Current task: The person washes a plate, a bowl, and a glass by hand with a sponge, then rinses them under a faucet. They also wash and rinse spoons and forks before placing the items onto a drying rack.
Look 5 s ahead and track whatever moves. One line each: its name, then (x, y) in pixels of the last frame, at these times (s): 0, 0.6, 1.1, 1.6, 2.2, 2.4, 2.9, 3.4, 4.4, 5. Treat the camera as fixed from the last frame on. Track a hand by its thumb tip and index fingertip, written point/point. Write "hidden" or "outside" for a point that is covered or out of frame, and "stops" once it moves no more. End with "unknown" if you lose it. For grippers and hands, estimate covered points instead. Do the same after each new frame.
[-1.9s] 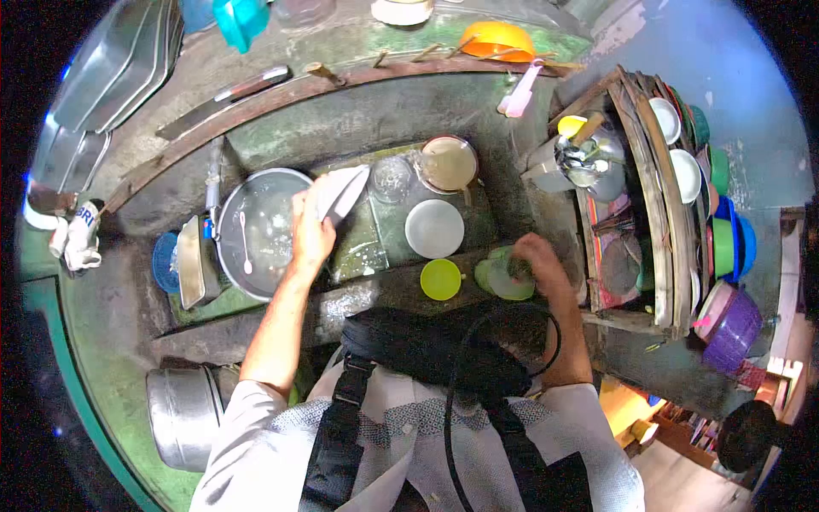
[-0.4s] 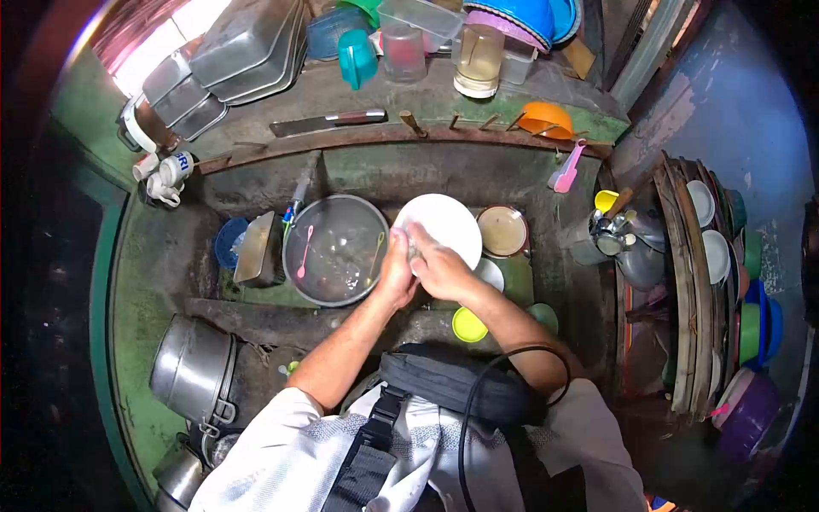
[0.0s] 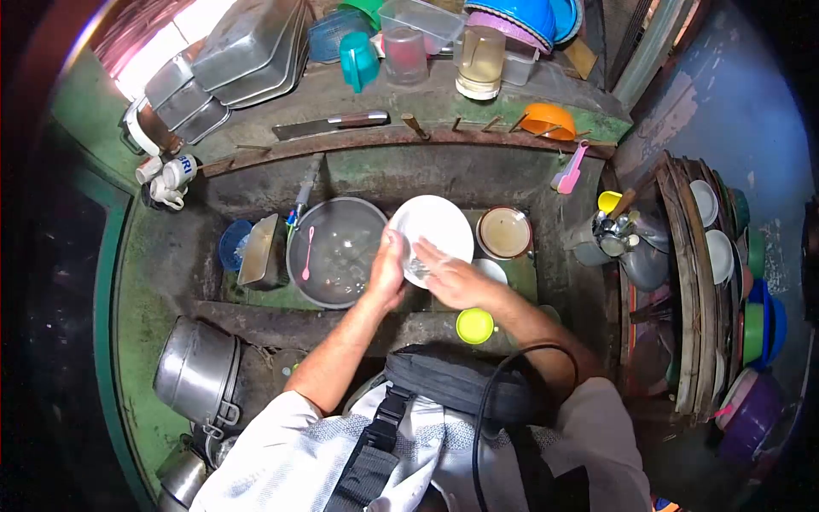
small white bowl: (430, 238) (436, 224) (445, 237) (433, 249) (419, 208) (426, 232) (437, 233) (490, 284) (480, 286) (480, 286)
brown-rimmed cream plate: (504, 233) (504, 233) (504, 233) (504, 233) (504, 233) (504, 233) (504, 233) (504, 233) (502, 217) (503, 216)
green-gray sponge: (420, 266) hidden hidden hidden (430, 229) hidden hidden hidden (513, 252) hidden
left hand: (390, 225)/(407, 217) (412, 226)/(406, 201) (402, 217)/(428, 214) (423, 251)/(432, 238) (399, 224)/(412, 208) (409, 234)/(424, 221) (408, 259)/(429, 254) (355, 308)/(355, 307) (352, 388)/(352, 389) (345, 333)/(347, 333)
right hand: (432, 277)/(421, 243) (409, 240)/(415, 208) (481, 224)/(459, 212) (454, 213)/(444, 199) (419, 259)/(410, 237) (446, 199)/(443, 185) (467, 224)/(462, 221) (505, 272)/(506, 264) (512, 228)/(505, 237) (518, 230)/(516, 224)

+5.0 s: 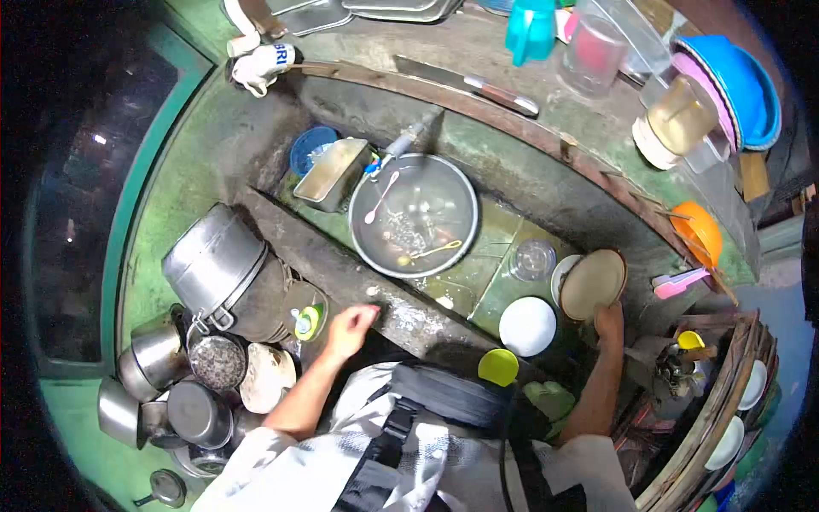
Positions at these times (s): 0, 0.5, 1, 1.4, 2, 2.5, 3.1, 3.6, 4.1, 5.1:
brown-rimmed cream plate: (592, 284) (406, 223) (404, 209) (468, 219) (522, 297) (546, 352) (510, 318) (509, 310) (499, 296) (520, 305)
green-gray sponge: hidden hidden (512, 394) (567, 426) (568, 376) (544, 288) (552, 273) (486, 281) (528, 268) hidden
left hand: (371, 311)/(374, 309) (393, 231)/(397, 216) (393, 219)/(390, 207) (438, 213)/(462, 184) (491, 286)/(497, 245) (498, 293)/(527, 272) (478, 277)/(501, 241) (457, 261)/(488, 238) (454, 250)/(488, 218) (459, 252)/(493, 239)
right hand: (596, 303)/(598, 294) (476, 274)/(474, 273) (540, 357)/(529, 357) (589, 421)/(588, 411) (560, 373)/(579, 354) (519, 303)/(538, 266) (534, 287)/(554, 249) (467, 305)/(470, 260) (503, 290)/(512, 248) (473, 284)/(488, 241)

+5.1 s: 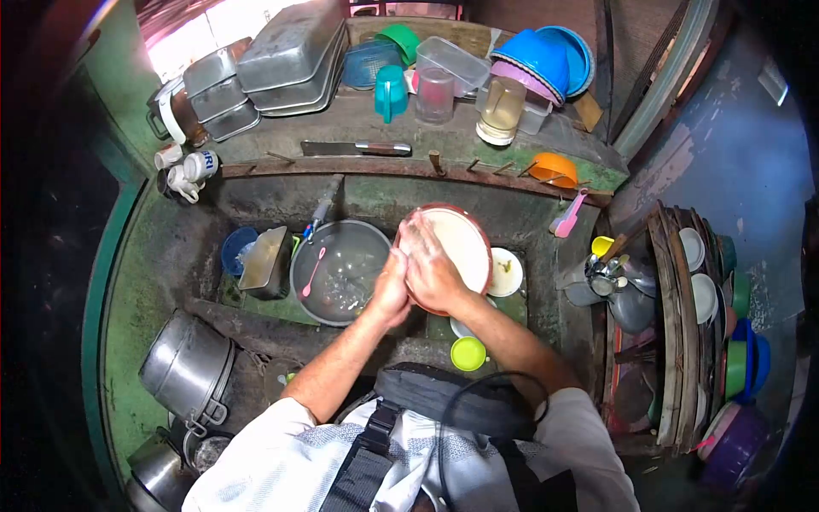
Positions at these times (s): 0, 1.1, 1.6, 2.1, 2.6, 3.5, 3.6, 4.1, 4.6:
brown-rimmed cream plate: (447, 256) (454, 254) (445, 280) (445, 261) (433, 228) (488, 309) (484, 306) (477, 313) (477, 313)
green-gray sponge: hidden hidden (459, 244) (435, 258) hidden hidden hidden hidden hidden
left hand: (394, 245)/(412, 235) (408, 242)/(415, 233) (436, 266)/(444, 261) (408, 245)/(423, 236) (394, 237)/(411, 225) (390, 316)/(396, 308) (366, 325)/(368, 320) (343, 388)/(347, 387) (350, 409)/(349, 400)
right hand: (412, 262)/(409, 229) (493, 263)/(477, 242) (456, 246)/(450, 224) (436, 269)/(430, 243) (424, 274)/(422, 260) (509, 299)/(509, 294) (504, 297)/(503, 293) (506, 283)/(505, 299) (509, 279)/(504, 283)

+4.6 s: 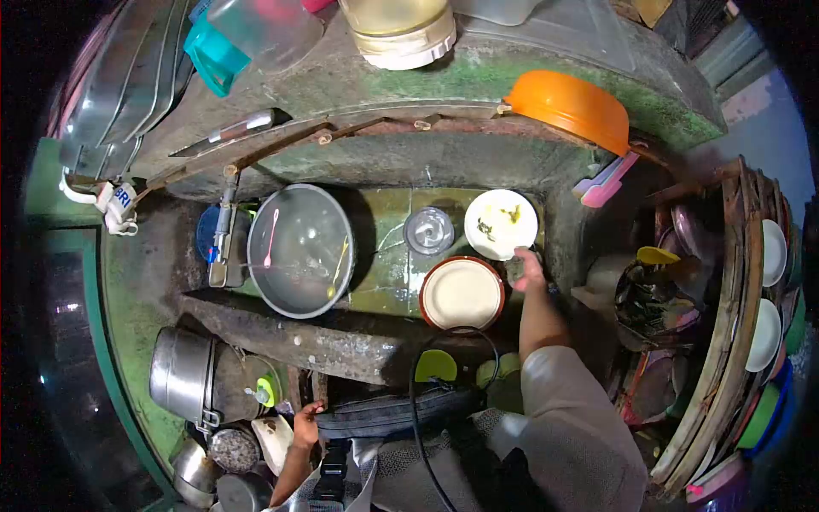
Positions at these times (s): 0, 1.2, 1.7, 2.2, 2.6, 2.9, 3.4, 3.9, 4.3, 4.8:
large white plate: (500, 224) (441, 246) (318, 280) (266, 257) (296, 257) (307, 277) (327, 301) (354, 329) (321, 330) (311, 324)
green-gray sponge: hidden hidden (406, 366) (441, 410) (446, 417) (517, 418) (503, 388) (372, 336) (357, 314) (339, 324)
left hand: (318, 409)/(317, 400) (317, 315)/(324, 298) (317, 296)/(319, 264) (270, 274)/(261, 256) (285, 270)/(290, 255) (295, 281)/(296, 247) (307, 315)/(307, 285) (298, 317)/(329, 292) (263, 312)/(299, 288) (248, 312)/(288, 282)
right hand: (515, 243)/(510, 244) (483, 279)/(484, 272) (393, 329)/(397, 331) (441, 370)/(439, 373) (471, 391)/(452, 385) (542, 405)/(530, 395) (498, 377)/(510, 368) (379, 342)/(374, 306) (358, 334)/(341, 298) (341, 340)/(322, 298)

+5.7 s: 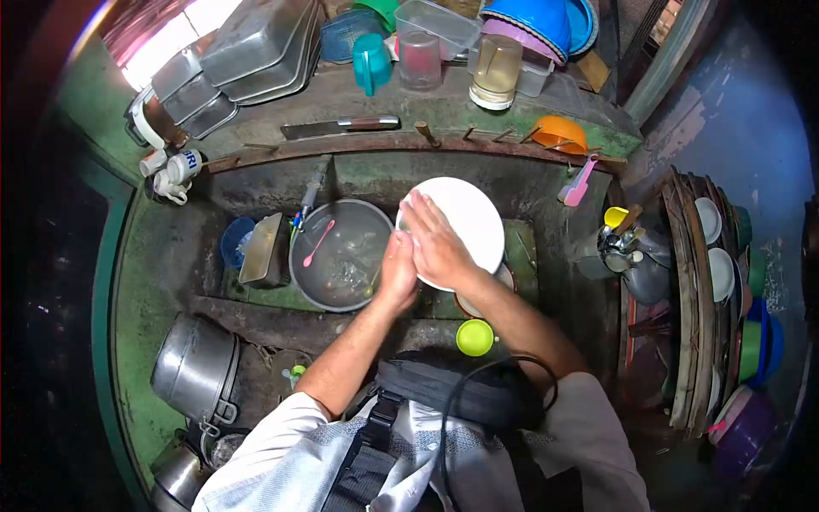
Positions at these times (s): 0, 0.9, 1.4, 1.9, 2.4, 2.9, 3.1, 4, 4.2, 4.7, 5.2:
large white plate: (450, 233) (443, 245) (432, 247) (431, 250) (444, 237) (422, 209) (457, 212) (490, 284) stops
metal spoon: (525, 250) (525, 250) (525, 250) (525, 250) (525, 250) (525, 250) (525, 250) (525, 250) (525, 250) (523, 245) (518, 229)
left hand: (401, 226)/(413, 219) (422, 250)/(421, 227) (426, 258)/(422, 238) (423, 260)/(418, 239) (427, 243)/(430, 218) (414, 229)/(411, 211) (434, 249)/(447, 235) (351, 321)/(351, 319) (347, 345)/(347, 345) (351, 348)/(352, 351) (331, 370)/(334, 373)
right hand: (424, 237)/(418, 202) (485, 237)/(478, 229) (440, 217)/(436, 200) (436, 214)/(430, 201) (468, 204)/(475, 191) (486, 203)/(490, 190) (508, 186)/(472, 183) (508, 269)/(507, 269) (502, 274)/(508, 267) (523, 256)/(528, 259) (521, 245)/(520, 242)

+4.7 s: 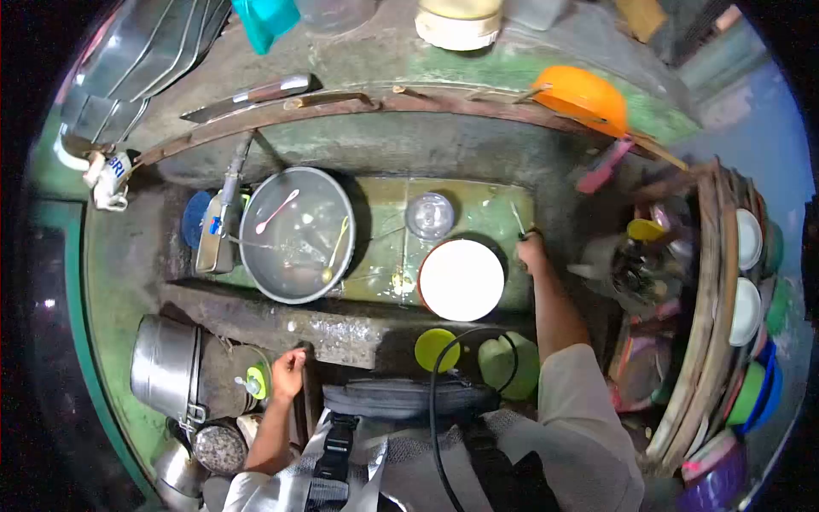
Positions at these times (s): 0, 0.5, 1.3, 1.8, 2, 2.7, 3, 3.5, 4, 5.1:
green-gray sponge: hidden hidden (320, 343) (313, 327) (324, 366) (301, 325) (397, 320) (483, 337) hidden hidden
metal spoon: (518, 220) (511, 202) (300, 354) (276, 371) (306, 371) hidden hidden hidden hidden hidden
pink plastic spoon: (278, 211) (278, 211) (278, 211) (278, 211) (278, 211) (278, 211) (278, 211) (278, 211) (278, 211) (288, 281)
yellow plastic spoon: (335, 250) (335, 250) (335, 250) (335, 250) (335, 250) (335, 250) (335, 250) (335, 250) (335, 250) (288, 263)
left hand: (301, 352)/(303, 353) (279, 380)/(285, 380) (294, 368)/(298, 343) (276, 389)/(279, 364) (303, 388)/(305, 365) (273, 260)/(287, 259) (266, 240)/(269, 234) (308, 282)/(312, 272) (275, 271)/(277, 263) (274, 252)/(282, 252)
right hand: (516, 234)/(522, 237) (514, 223)/(513, 219) (311, 307)/(316, 300) (292, 289)/(300, 288) (308, 322)/(309, 319) (282, 301)/(292, 300) (390, 294)/(391, 296) (477, 322)/(488, 314) (337, 245)/(339, 237) (278, 239)/(284, 237)

